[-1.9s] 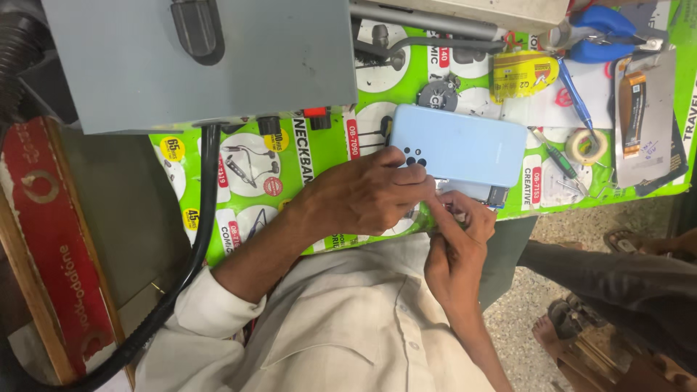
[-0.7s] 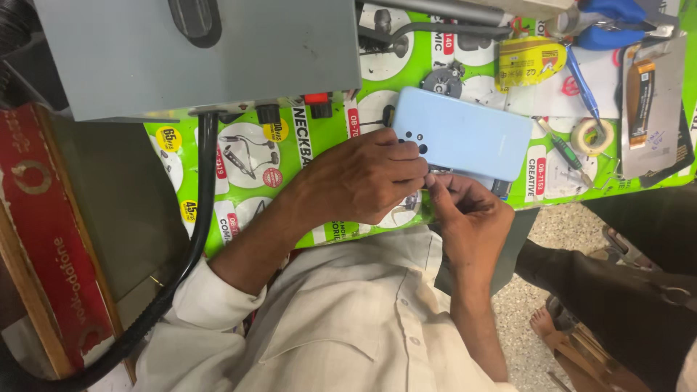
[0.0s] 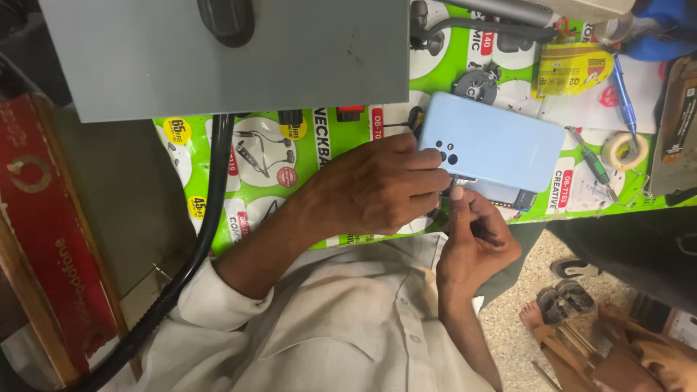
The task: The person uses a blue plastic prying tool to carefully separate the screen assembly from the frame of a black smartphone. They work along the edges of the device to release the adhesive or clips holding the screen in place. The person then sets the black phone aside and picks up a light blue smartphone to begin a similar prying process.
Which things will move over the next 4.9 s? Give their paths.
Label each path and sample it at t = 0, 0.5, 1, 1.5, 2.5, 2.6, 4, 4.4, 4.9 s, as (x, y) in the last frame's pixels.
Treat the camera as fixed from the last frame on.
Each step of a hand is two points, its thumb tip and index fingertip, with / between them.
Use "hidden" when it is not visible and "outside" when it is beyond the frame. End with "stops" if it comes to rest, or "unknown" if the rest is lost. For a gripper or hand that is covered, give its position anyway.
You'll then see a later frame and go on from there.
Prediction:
opened black smartphone body: (481, 189) (482, 192) (481, 192) (474, 193) (476, 190) (477, 189) (477, 194) (461, 180) (463, 177)
left hand: (422, 199)/(412, 200) (426, 207)/(422, 202) (425, 208)/(421, 202) (413, 208)/(408, 207) (421, 203)/(417, 201) (427, 202)/(423, 201) (434, 201)/(420, 181) (423, 199)/(403, 194) (419, 187)/(409, 193)
right hand: (458, 192)/(458, 191) (456, 197)/(458, 193) (454, 198)/(456, 197) (449, 200)/(452, 198) (446, 206)/(449, 185) (450, 203)/(453, 184) (487, 199)/(564, 118) (466, 188)/(506, 55) (461, 186)/(495, 57)

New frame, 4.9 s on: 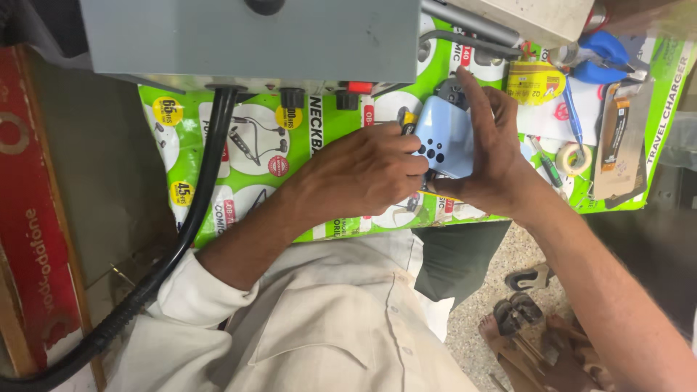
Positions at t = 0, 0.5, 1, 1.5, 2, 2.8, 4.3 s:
opened black smartphone body: (438, 177) (435, 177) (432, 177) (453, 183) (448, 180) (436, 176) (448, 181)
left hand: (399, 185)/(390, 190) (401, 181)/(392, 188) (402, 183)/(391, 189) (399, 182)/(394, 145) (373, 166)/(391, 145) (385, 208)/(391, 174) (391, 195)/(392, 186)
right hand: (433, 189)/(465, 73) (432, 187)/(458, 75) (428, 186)/(449, 70) (505, 163)/(548, 68) (490, 182)/(505, 174) (440, 206)/(434, 189) (405, 208)/(405, 183)

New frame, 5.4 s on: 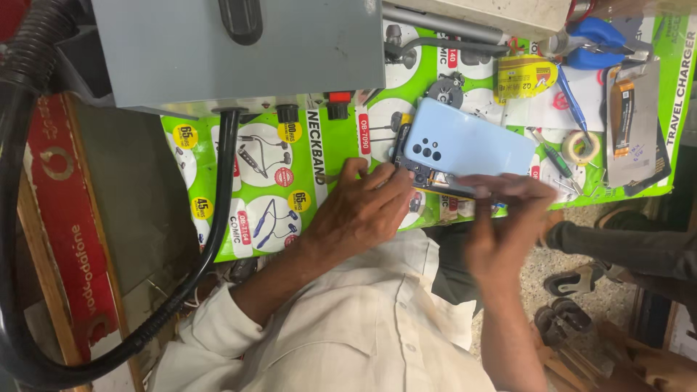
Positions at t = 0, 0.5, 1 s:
light blue phone back cover: (469, 147) (463, 146) (458, 163)
opened black smartphone body: (446, 182) (448, 182) (450, 166)
left hand: (407, 196)/(407, 188) (407, 197)/(415, 181) (393, 186)/(397, 156)
right hand: (483, 189)/(505, 194) (483, 204)/(497, 161) (483, 215)/(491, 175)

